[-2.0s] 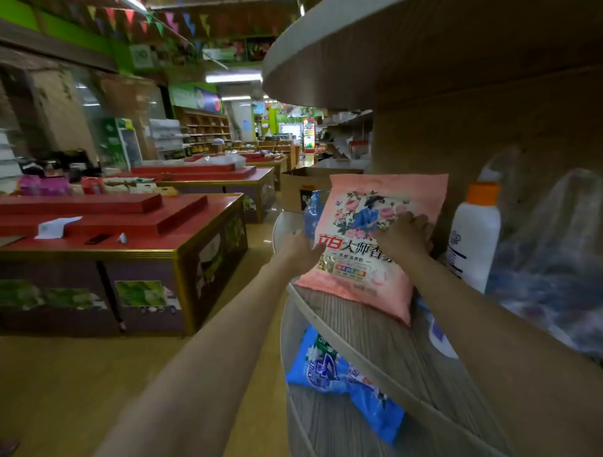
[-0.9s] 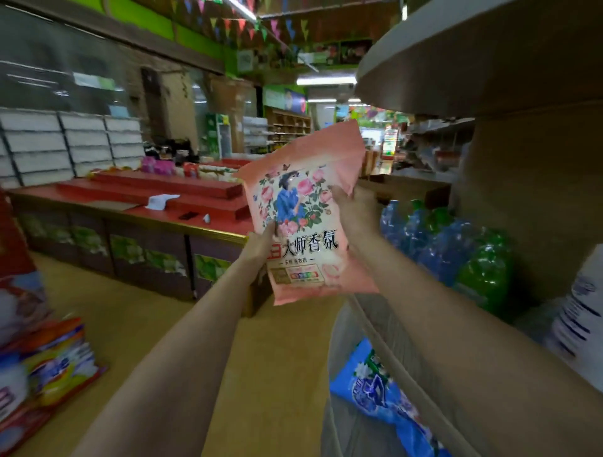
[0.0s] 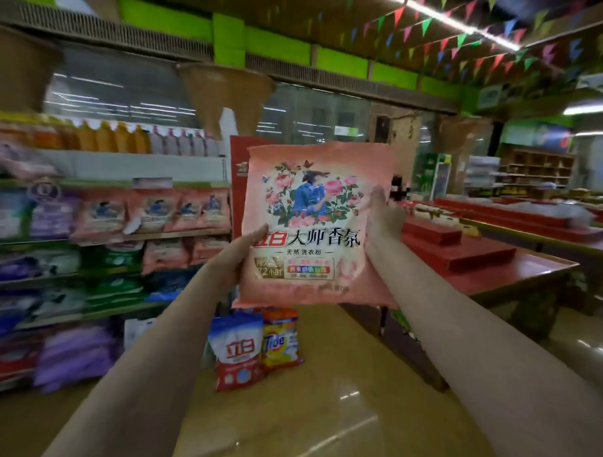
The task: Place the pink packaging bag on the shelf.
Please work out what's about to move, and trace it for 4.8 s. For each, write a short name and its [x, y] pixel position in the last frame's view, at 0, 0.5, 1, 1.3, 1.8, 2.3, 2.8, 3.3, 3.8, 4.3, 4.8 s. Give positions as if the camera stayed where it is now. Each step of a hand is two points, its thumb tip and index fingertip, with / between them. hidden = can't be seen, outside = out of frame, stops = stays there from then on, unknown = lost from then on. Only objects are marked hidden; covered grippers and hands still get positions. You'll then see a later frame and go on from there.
pink floral detergent bag: [316, 226] [194, 212] [170, 188] [169, 189] [142, 174] [113, 181] [119, 172] [111, 164] [113, 157] [145, 157] [181, 160]
left hand: [273, 231]/[279, 247] [155, 221]/[162, 233] [126, 190]/[130, 195] [132, 195]/[131, 212] [110, 185]/[108, 202] [82, 191]/[88, 203] [107, 181]/[103, 183] [101, 175]/[91, 175] [108, 163]/[100, 164] [142, 168]/[139, 160] [176, 177]/[178, 172]
right hand: [377, 186]/[362, 202] [221, 210]/[237, 211] [188, 190]/[200, 199] [194, 189]/[197, 201] [172, 170]/[172, 183] [130, 178]/[137, 188] [142, 175]/[146, 182] [124, 173]/[132, 176] [125, 172]/[132, 172] [156, 166]/[170, 170] [193, 172]/[197, 172]

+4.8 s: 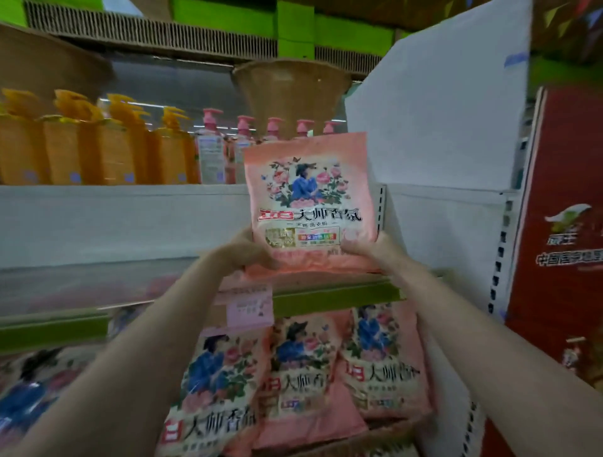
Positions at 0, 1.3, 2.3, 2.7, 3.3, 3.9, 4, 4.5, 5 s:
pink floral detergent bag: [311, 205] [330, 199] stops
pink floral detergent bag: outside outside outside outside outside outside outside [35, 161] [241, 173]
left hand: [277, 271]/[283, 246] [298, 241]/[293, 238] [39, 258]/[10, 264] outside outside outside outside outside [194, 221]/[194, 221]
right hand: [338, 247]/[344, 240] [366, 239]/[378, 229] [128, 255]/[142, 235] outside outside outside outside [23, 231]/[78, 222] [258, 237]/[273, 221]

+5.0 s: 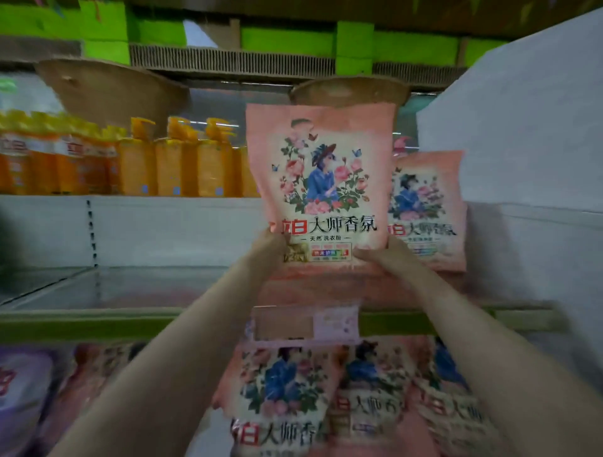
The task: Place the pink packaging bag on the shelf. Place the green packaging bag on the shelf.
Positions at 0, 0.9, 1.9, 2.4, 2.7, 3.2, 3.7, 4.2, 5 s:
pink floral detergent bag: [322, 188] [442, 205] [374, 200] stops
green panda detergent bag: outside outside outside outside outside outside outside outside [226, 192]
left hand: [293, 234]/[289, 234] [399, 247]/[385, 247] [299, 261]/[289, 251] [122, 267]/[106, 265] outside outside outside outside [206, 228]/[203, 223]
right hand: [352, 253]/[363, 237] [453, 265]/[451, 252] [357, 266]/[359, 253] [196, 267]/[203, 245] [86, 273]/[101, 252] outside outside/[24, 247] [26, 242]/[57, 242] [262, 242]/[270, 230]

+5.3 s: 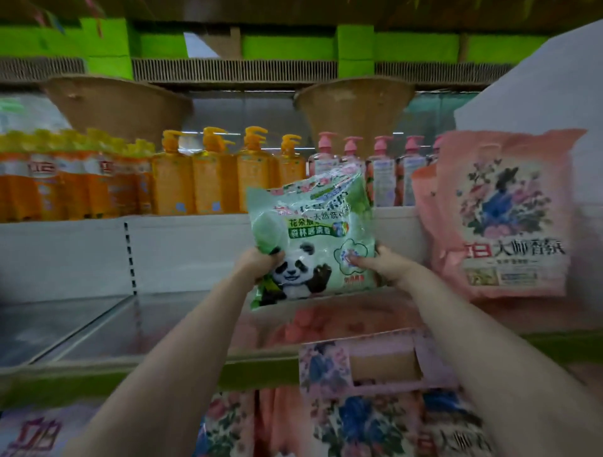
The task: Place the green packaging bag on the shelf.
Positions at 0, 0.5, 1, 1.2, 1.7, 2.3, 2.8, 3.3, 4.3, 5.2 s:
pink floral detergent bag: outside outside outside outside outside outside outside outside outside [482, 203]
left hand: [284, 252]/[273, 256] [295, 263]/[277, 258] [288, 290]/[266, 258] [253, 287]/[240, 265] [15, 309]/[15, 293] outside outside outside outside [372, 362]/[363, 276]
right hand: [348, 260]/[354, 250] [351, 249]/[360, 254] [370, 249]/[369, 254] [326, 260]/[336, 268] [109, 308]/[131, 287] outside outside outside outside [540, 402]/[569, 325]

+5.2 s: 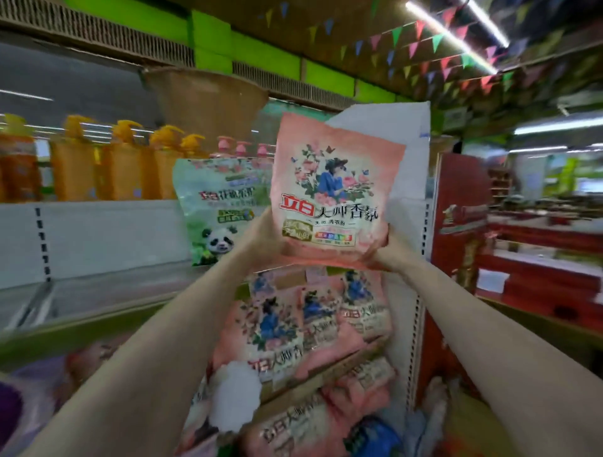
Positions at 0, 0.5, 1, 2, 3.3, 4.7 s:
pink floral detergent bag: [334, 191] [342, 185] [340, 197] [329, 203] hidden hidden
left hand: [303, 252]/[292, 223] [328, 228]/[313, 209] [331, 236]/[317, 222] [332, 227]/[314, 229] outside unknown
right hand: [351, 251]/[358, 233] [371, 232]/[370, 213] [361, 224]/[362, 209] [355, 223]/[358, 222] [103, 309]/[90, 278] outside

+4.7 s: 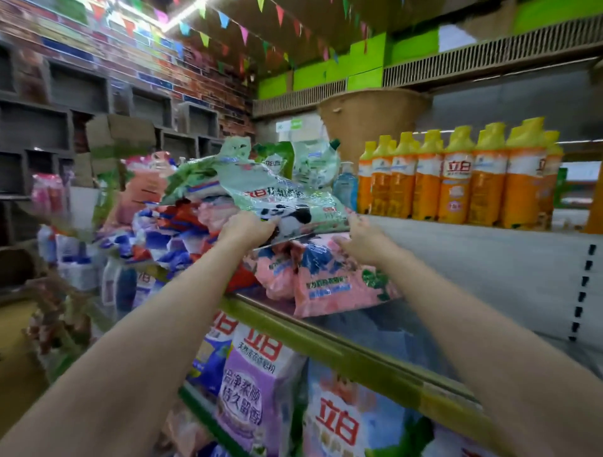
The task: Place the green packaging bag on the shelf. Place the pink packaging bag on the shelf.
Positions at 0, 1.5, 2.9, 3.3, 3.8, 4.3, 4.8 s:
green panda detergent bag: [287, 207] [582, 200] hidden hidden hidden hidden hidden
pink detergent bag with green badge: [339, 276] [339, 276] [339, 276] [339, 276] [339, 276] [339, 276] [333, 266]
left hand: [276, 214]/[248, 228] [503, 240]/[491, 221] outside outside outside/[564, 289] [361, 312]/[330, 297] [343, 266]/[305, 272]
right hand: [330, 238]/[345, 213] outside unknown

